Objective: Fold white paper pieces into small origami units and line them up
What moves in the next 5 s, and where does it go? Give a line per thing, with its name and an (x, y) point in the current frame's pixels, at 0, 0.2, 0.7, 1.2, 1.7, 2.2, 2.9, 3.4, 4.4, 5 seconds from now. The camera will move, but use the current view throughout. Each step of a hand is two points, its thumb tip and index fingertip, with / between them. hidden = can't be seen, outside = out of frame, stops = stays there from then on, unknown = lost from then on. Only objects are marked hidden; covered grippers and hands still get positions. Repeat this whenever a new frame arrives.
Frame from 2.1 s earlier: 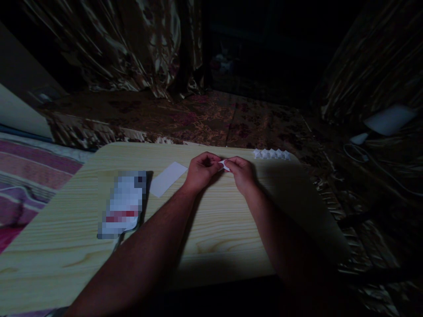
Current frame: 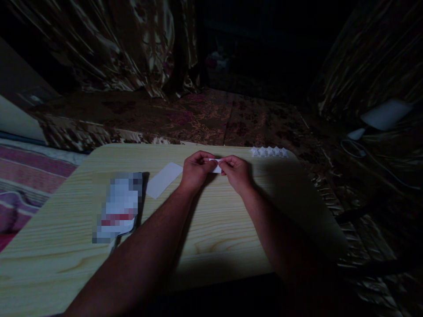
left hand: (218, 162)/(214, 159) (218, 162)/(214, 159) (218, 162)/(215, 159) (219, 164)/(215, 161) (217, 163)/(214, 160) (218, 164)/(216, 160) (216, 162)/(215, 163) (216, 161)/(215, 163) (218, 163)/(216, 165) (220, 163)/(217, 168)
right hand: (219, 162)/(220, 163) (220, 162)/(219, 163) (220, 162)/(220, 163) (220, 162)/(220, 163) (218, 163)/(219, 163) (221, 162)/(221, 164) (222, 161)/(223, 164) (223, 161)/(223, 164) (226, 159)/(228, 163) (227, 159)/(228, 162)

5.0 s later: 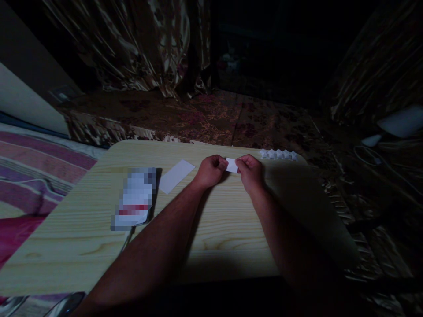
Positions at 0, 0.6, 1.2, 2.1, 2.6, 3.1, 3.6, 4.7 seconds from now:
left hand: (230, 162)/(226, 167) (229, 164)/(226, 168) (229, 163)/(226, 166) (221, 158)/(219, 159) (228, 163)/(226, 162) (230, 165)/(227, 166) (230, 164)/(227, 165) (232, 170)/(228, 169)
right hand: (237, 159)/(238, 163) (238, 158)/(238, 162) (238, 158)/(239, 161) (229, 165)/(229, 167) (230, 163)/(230, 165) (232, 162)/(232, 162) (232, 164)/(233, 163) (231, 167)/(233, 166)

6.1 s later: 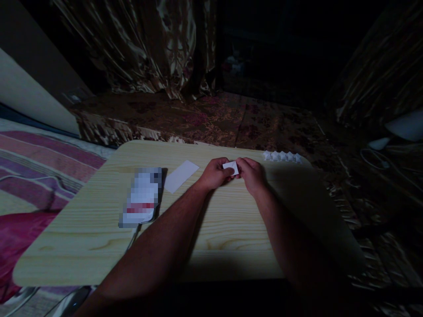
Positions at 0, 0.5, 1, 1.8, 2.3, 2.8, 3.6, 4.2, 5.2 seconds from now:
left hand: (236, 172)/(231, 171) (233, 168)/(228, 168) (231, 166)/(227, 167) (231, 166)/(229, 167) (228, 167)/(228, 166) (226, 165)/(225, 164) (228, 163)/(227, 164) (233, 166)/(230, 169) (229, 162)/(226, 165)
right hand: (237, 161)/(236, 165) (236, 169)/(234, 165) (233, 167)/(235, 167) (229, 169)/(232, 171) (228, 170)/(231, 172) (226, 172)/(231, 175) (228, 171)/(234, 173) (231, 169)/(235, 171) (233, 167)/(236, 168)

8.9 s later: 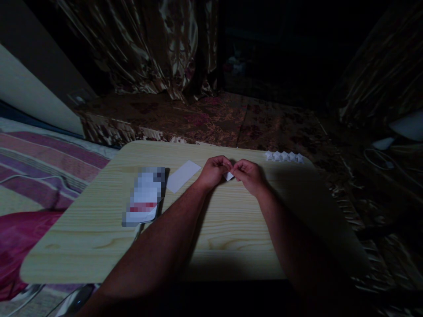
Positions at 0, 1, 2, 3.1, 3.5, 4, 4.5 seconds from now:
folded white paper piece: (229, 174) (227, 170) (227, 168) (234, 170) (232, 172) (235, 169) (237, 170)
right hand: (231, 170)/(234, 171) (232, 169)/(235, 170) (233, 170)/(236, 171) (236, 165)/(238, 167) stops

